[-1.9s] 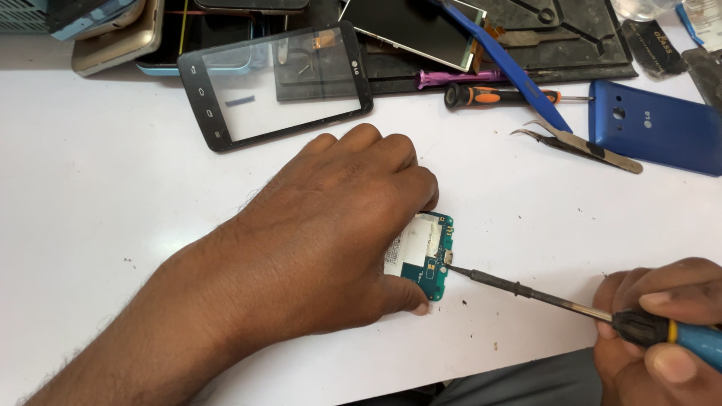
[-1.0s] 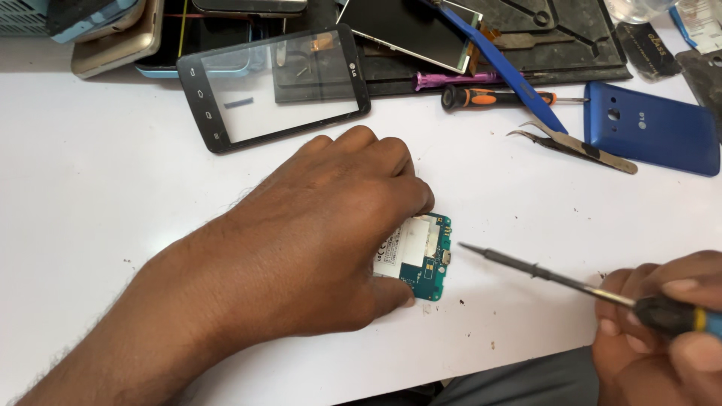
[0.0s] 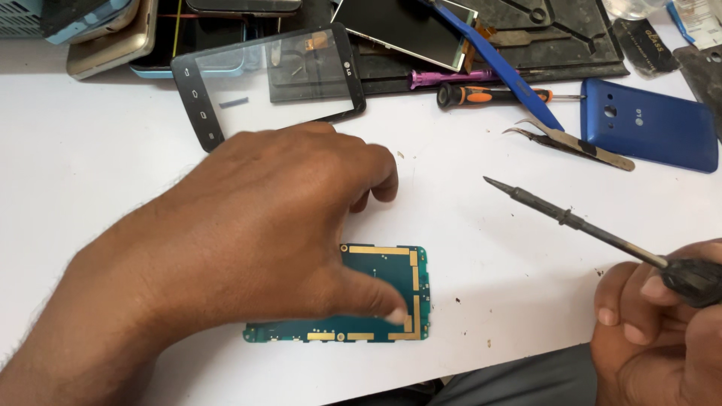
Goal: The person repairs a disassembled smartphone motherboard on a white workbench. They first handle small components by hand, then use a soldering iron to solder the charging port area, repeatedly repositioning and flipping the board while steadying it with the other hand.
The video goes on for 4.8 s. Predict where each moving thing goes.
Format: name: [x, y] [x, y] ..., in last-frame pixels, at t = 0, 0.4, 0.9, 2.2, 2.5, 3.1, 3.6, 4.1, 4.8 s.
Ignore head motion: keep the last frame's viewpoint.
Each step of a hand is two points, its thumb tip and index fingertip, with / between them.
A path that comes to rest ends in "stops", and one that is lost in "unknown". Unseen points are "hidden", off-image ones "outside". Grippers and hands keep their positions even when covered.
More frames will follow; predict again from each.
green smartphone motherboard: [367, 282] [383, 287] [414, 277] [417, 229] [378, 282] [374, 283] stops
blue and yellow soldering iron: [675, 272] [670, 275] [685, 273] [686, 281] [670, 289] [649, 303] [646, 302] [648, 303] [652, 299]
left hand: [375, 312]/[367, 205] [380, 345]/[374, 260] [394, 288]/[414, 228] [424, 218]/[443, 166] [420, 253]/[437, 228] [419, 261]/[434, 232] [420, 263]/[434, 233] [416, 266]/[436, 239] [413, 265]/[430, 238]
right hand: [716, 298]/[655, 293] [715, 300]/[660, 281] outside/[663, 295] outside/[660, 304] [719, 320]/[689, 285] [694, 329]/[691, 271] [683, 328]/[685, 269] [691, 330]/[679, 284] [695, 325]/[684, 281]

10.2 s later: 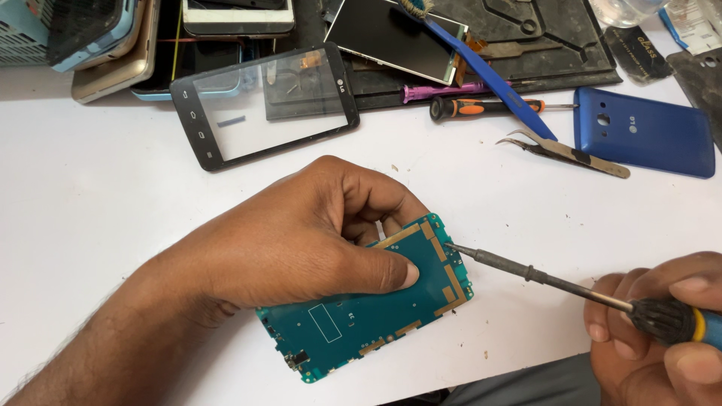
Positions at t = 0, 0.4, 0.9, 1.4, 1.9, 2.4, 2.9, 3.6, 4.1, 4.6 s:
left hand: [402, 284]/[427, 255] [400, 284]/[426, 254] [402, 281]/[427, 254] [402, 284]/[428, 254] [405, 282]/[427, 256] [406, 284]/[430, 251] [402, 284]/[431, 248] [410, 287]/[421, 239] stops
right hand: [687, 340]/[680, 289] [688, 337]/[682, 280] [689, 334]/[684, 279] [689, 338]/[683, 282] [690, 339]/[683, 281] [690, 338]/[683, 281] [692, 340]/[683, 285] [687, 334]/[682, 288] [699, 332]/[684, 286] [699, 335]/[684, 290]

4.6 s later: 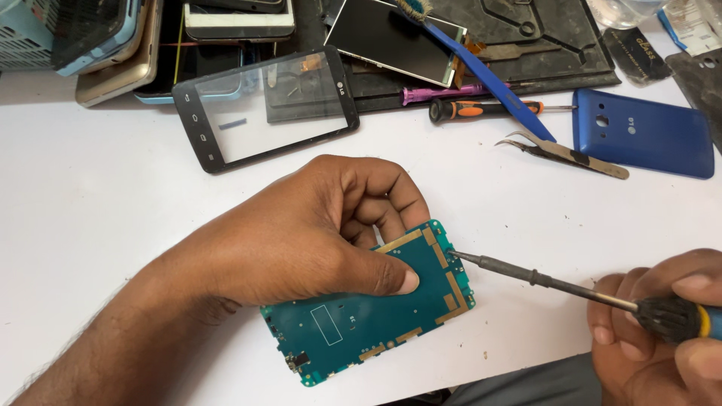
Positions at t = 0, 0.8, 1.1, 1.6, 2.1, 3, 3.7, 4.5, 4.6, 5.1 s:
blue and yellow soldering iron: [649, 312] [659, 318] [657, 320] [650, 317] [646, 318] [653, 320] stops
right hand: [699, 335]/[685, 291] [707, 345]/[690, 300] [701, 343]/[688, 301] [697, 340]/[686, 296] [693, 341]/[685, 296] [687, 339]/[691, 294] [689, 343]/[689, 293] [705, 344]/[690, 304] [706, 345]/[688, 307] [703, 345]/[694, 298]

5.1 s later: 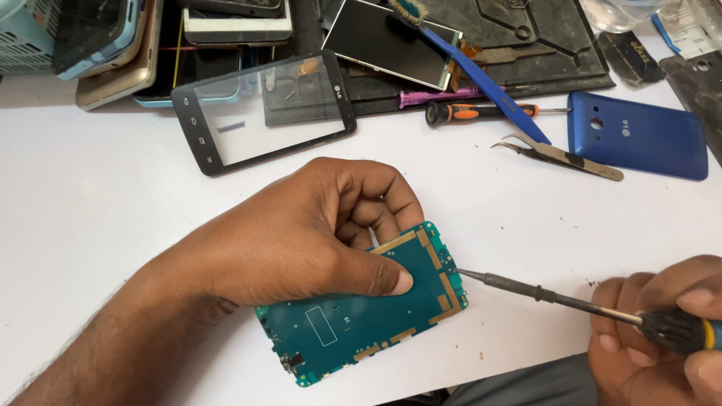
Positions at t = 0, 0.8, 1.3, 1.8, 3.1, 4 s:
green smartphone motherboard: [362, 304] [363, 305] [363, 305] [362, 305] [356, 248] [379, 197]
blue and yellow soldering iron: [652, 325] [657, 327] [664, 329] [646, 326] [605, 289] [671, 224]
left hand: [403, 290]/[417, 249] [400, 292]/[414, 250] [400, 292]/[414, 250] [400, 292]/[414, 248] [367, 213]/[375, 160] [388, 203]/[409, 163]
right hand: [700, 345]/[691, 298] [701, 346]/[686, 308] [702, 339]/[683, 312] [686, 339]/[684, 294] [674, 301]/[636, 275] outside/[696, 239]

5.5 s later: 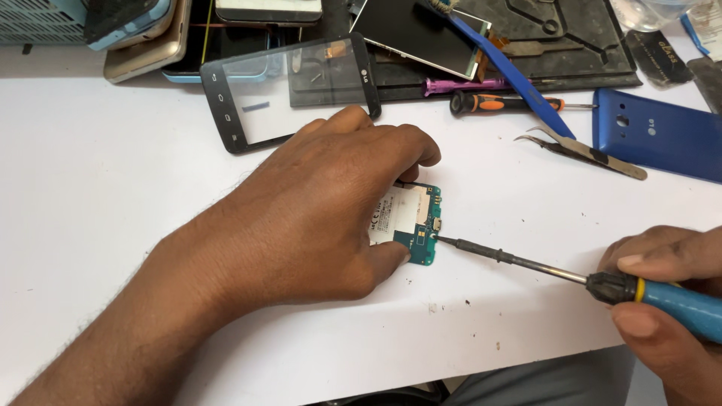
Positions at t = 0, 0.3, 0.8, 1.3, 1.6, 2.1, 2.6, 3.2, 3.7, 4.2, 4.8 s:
blue and yellow soldering iron: [600, 284] [597, 284] [592, 285] [589, 283] [587, 281] [584, 282] [585, 281] [584, 282] [586, 283] [584, 269] [584, 272]
left hand: [388, 250]/[421, 172] [388, 248]/[422, 173] [389, 253]/[419, 170] [389, 250]/[422, 167] [379, 246]/[417, 158] [369, 250]/[414, 159] [362, 248]/[415, 162] [371, 246]/[415, 161] stops
right hand: [612, 293]/[639, 256] [612, 289]/[632, 252] [608, 296]/[624, 257] [605, 291]/[628, 261] [603, 290]/[621, 259] [600, 291]/[622, 262] [602, 291]/[622, 262] [602, 289]/[622, 261] [605, 291]/[623, 256] [604, 281]/[626, 252] [603, 279]/[623, 254]

